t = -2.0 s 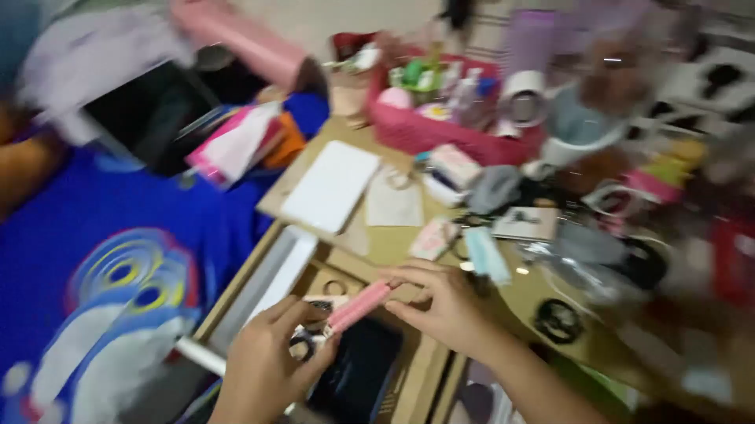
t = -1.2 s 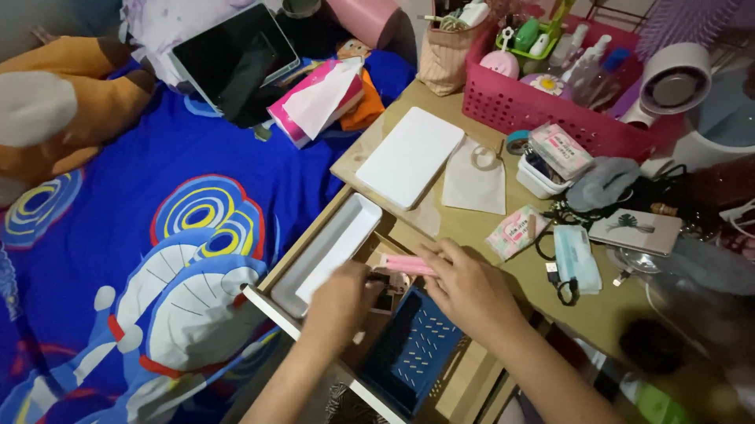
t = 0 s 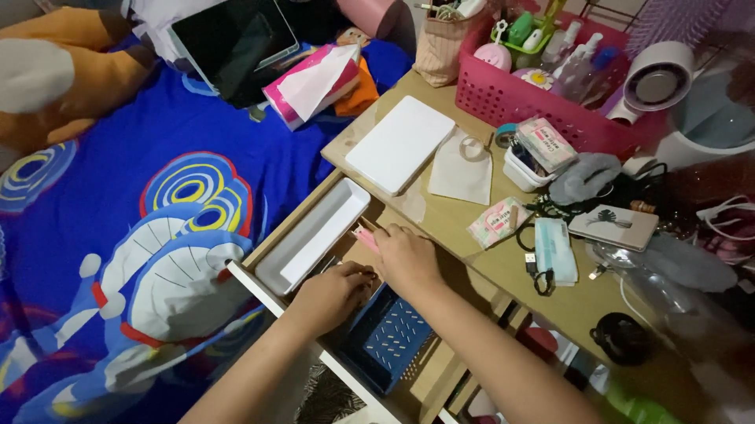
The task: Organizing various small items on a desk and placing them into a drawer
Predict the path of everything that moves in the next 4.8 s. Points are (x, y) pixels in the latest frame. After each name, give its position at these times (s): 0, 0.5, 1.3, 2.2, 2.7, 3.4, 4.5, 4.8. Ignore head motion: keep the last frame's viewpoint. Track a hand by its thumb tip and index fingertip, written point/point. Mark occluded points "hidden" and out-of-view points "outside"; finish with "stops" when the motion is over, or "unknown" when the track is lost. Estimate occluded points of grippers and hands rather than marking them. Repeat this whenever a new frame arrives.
pink hair clips: (368, 238) (369, 239) (369, 237) (388, 239) stops
black spiral hair tie: hidden (354, 284) (332, 304) hidden hidden hidden hidden hidden
dark hair tie: hidden (363, 269) (307, 269) hidden hidden hidden hidden hidden
beige hair ties: (473, 148) (473, 148) (473, 148) (473, 148) (473, 148) (500, 167) (587, 235) (592, 233)
left hand: (364, 292)/(370, 283) (353, 293)/(354, 274) (297, 266)/(293, 263) (332, 292)/(337, 300) (437, 201)/(453, 165) (497, 192)/(498, 152) (546, 150)/(549, 143) (530, 151)/(538, 126)
right hand: (379, 255)/(381, 247) (383, 247)/(390, 250) (387, 268)/(383, 263) (349, 314)/(364, 320) (476, 253)/(468, 235) (577, 234)/(574, 219) (604, 249)/(611, 229) (607, 244)/(614, 226)

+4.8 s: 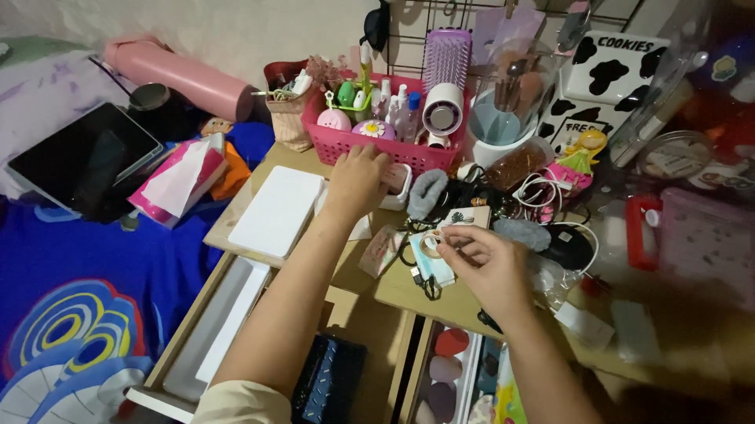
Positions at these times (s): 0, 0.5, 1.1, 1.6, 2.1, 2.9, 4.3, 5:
beige hair ties: (432, 243) (432, 242) (402, 242) (403, 239) (407, 241) (415, 244) stops
pink and white cotton bud packet: (394, 177) (387, 165) (354, 225) hidden hidden hidden hidden (351, 233)
small white cup of cotton buds: (395, 192) (395, 192) (395, 192) (395, 192) (395, 192) (384, 172) (367, 211) (389, 279)
purple lighter: hidden hidden (381, 186) (381, 186) (431, 211) (455, 219) (445, 211) (453, 213)
left hand: (385, 186)/(384, 165) (379, 179)/(378, 152) (356, 244)/(344, 216) (379, 182)/(364, 182) (425, 211)/(416, 191) (401, 195)/(364, 159) (383, 241)/(341, 198) (405, 313)/(368, 256)
right hand: (443, 248)/(444, 232) (444, 249)/(444, 232) (410, 262)/(406, 254) (415, 241)/(410, 235) (438, 221)/(432, 206) (444, 211)/(440, 202) (439, 214)/(442, 197) (431, 241)/(420, 233)

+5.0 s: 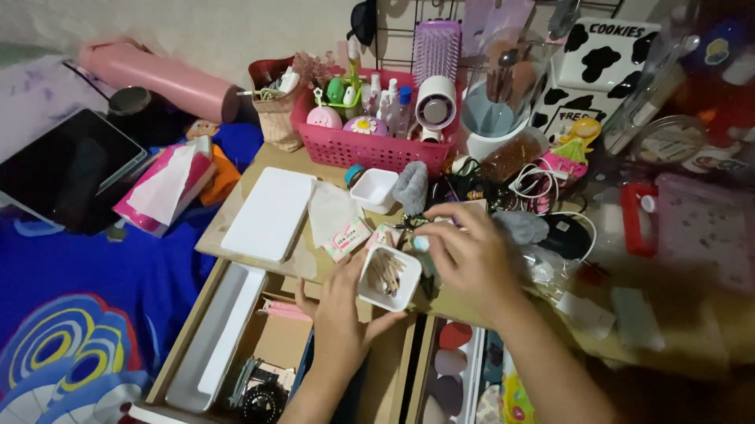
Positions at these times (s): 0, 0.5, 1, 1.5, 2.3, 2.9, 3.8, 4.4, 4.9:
small white cup of cotton buds: (389, 278) (396, 285) (355, 267) (371, 280) (388, 280) (383, 269) (415, 273) stops
purple lighter: (450, 207) (456, 209) (456, 209) (456, 209) (456, 209) (458, 210) (541, 236) (588, 207) (654, 241)
card with leaf hair clip: (470, 212) (470, 212) (470, 212) (470, 212) (470, 212) (470, 212) (470, 212) (491, 227) (448, 185)
grey fluffy scrunchie: (520, 227) (520, 227) (520, 227) (520, 227) (520, 227) (522, 232) (524, 238) (577, 224) (625, 225)
left hand: (407, 311)/(366, 255) (417, 319)/(380, 262) (377, 301)/(329, 256) (390, 315)/(352, 261) (403, 309)/(377, 265) (397, 298)/(363, 264) (452, 287)/(456, 246) (461, 249)/(472, 213) (422, 205)/(419, 182)
right hand: (431, 237)/(420, 229) (414, 285)/(395, 289) (453, 227)/(441, 225) (390, 246)/(380, 238) (392, 296)/(387, 291) (460, 227)/(454, 206) (537, 257)/(549, 228) (592, 241)/(575, 217) (638, 226)/(630, 208)

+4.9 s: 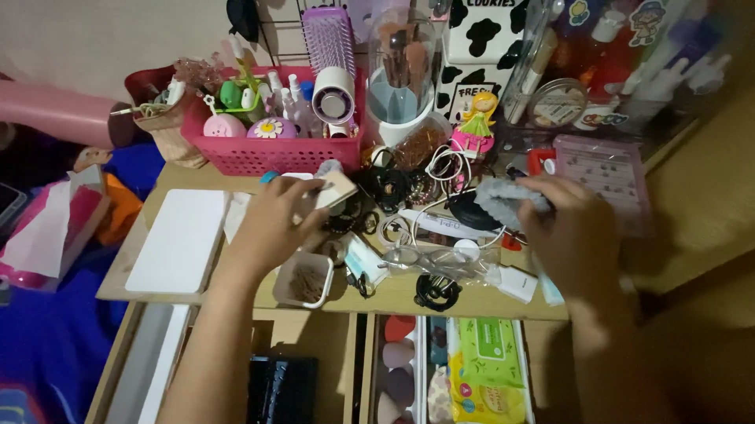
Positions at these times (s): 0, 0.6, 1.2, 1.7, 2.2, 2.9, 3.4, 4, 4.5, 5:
purple lighter: (545, 210) (452, 220) (451, 223) (453, 222) (454, 223) (455, 222) (455, 222) (448, 233) (459, 221) (477, 218)
card with leaf hair clip: (327, 192) (294, 200) (290, 248) stops
grey fluffy scrunchie: (510, 201) (457, 238) (453, 241) (457, 242) (458, 243) (456, 242) (457, 243) (442, 250) (459, 240) (478, 204)
grey fluffy scrunchie: (329, 170) (329, 170) (329, 170) (324, 183) (320, 197) (315, 189) stops
bunch of black hair ties: (387, 186) (387, 186) (387, 186) (387, 186) (387, 186) (391, 184) (372, 178) (372, 178) (373, 178) (390, 204)
left hand: (326, 210)/(323, 185) (302, 224)/(292, 191) (369, 204)/(378, 194) (346, 186)/(348, 190) (321, 176)/(324, 174) (376, 204)/(391, 173) (357, 187)/(362, 163) (398, 188)/(403, 179) (357, 173)/(363, 156) (389, 219)/(387, 196)
right hand: (528, 199)/(520, 181) (470, 241)/(457, 230) (474, 243)/(449, 221) (477, 249)/(460, 229) (474, 249)/(457, 230) (469, 253)/(452, 231) (467, 251)/(453, 231) (458, 278)/(442, 240) (468, 256)/(466, 239) (490, 204)/(488, 190)

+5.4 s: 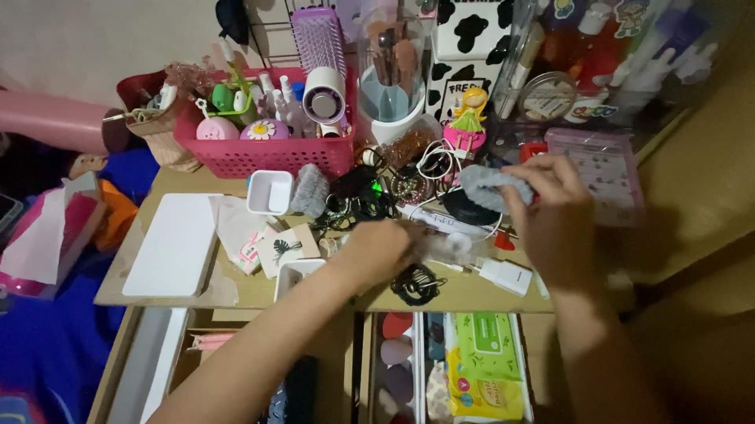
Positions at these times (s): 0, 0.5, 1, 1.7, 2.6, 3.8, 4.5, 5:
beige hair ties: hidden hidden hidden hidden hidden (314, 302) (299, 305) (278, 316)
small white cup of cotton buds: (296, 279) (296, 279) (296, 279) (259, 300) (270, 305) (282, 311) (262, 316) (225, 335)
purple lighter: (484, 209) (508, 204) (448, 212) hidden hidden hidden hidden hidden
grey fluffy scrunchie: (493, 186) (474, 205) (437, 233) stops
clear plastic wrapper: (446, 247) (406, 178) (406, 208) (386, 225) stops
left hand: (411, 261)/(407, 252) (366, 203)/(367, 190) (396, 245)/(383, 206) (302, 320)/(259, 275) (323, 326)/(267, 280) (335, 331)/(290, 277) (325, 340)/(264, 280) (287, 365)/(237, 283)
right hand: (508, 186)/(509, 174) (486, 203)/(486, 192) (453, 244)/(441, 225) (357, 313)/(349, 297) (325, 265)/(319, 255) (314, 314)/(314, 309) (308, 346)/(307, 327) (291, 351)/(288, 344)

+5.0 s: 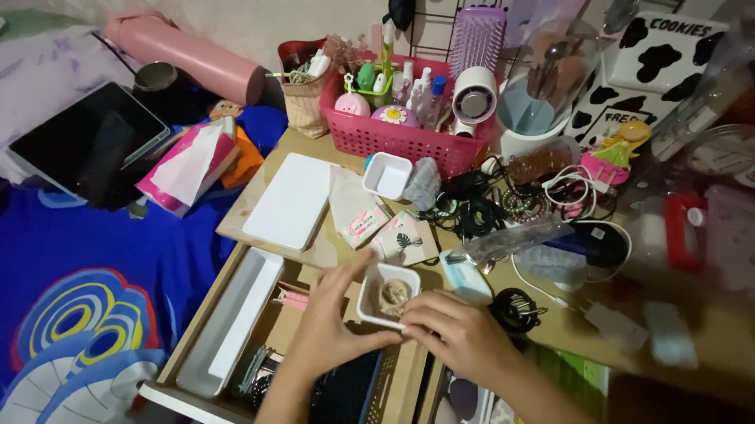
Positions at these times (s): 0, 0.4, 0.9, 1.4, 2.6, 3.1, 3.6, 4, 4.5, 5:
beige hair ties: (395, 292) (353, 324) (334, 300) (366, 296) hidden hidden hidden hidden hidden hidden
small white cup of cotton buds: (388, 296) (349, 325) (330, 300) (362, 302) (307, 277) (309, 276) (305, 275) stops
card with leaf hair clip: (407, 240) (407, 240) (407, 240) (407, 240) (407, 240) (407, 240) (395, 245) (350, 331) (364, 301) (361, 298)
left hand: (404, 342)/(373, 250) (349, 355)/(337, 290) (327, 322)/(318, 293) (340, 294)/(334, 301) (290, 288)/(293, 263) (298, 285)/(301, 284) (322, 277)/(325, 274) (301, 275)/(305, 278) (336, 310)/(348, 309) (308, 290)/(315, 279)
right hand: (406, 329)/(402, 321) (366, 353)/(359, 346) (346, 332)/(336, 319) (371, 325)/(370, 311) (325, 321)/(321, 275) (335, 335)/(321, 287) (411, 257)/(389, 231) (364, 343)/(350, 320) (364, 320)/(356, 292) (349, 345)/(366, 311)

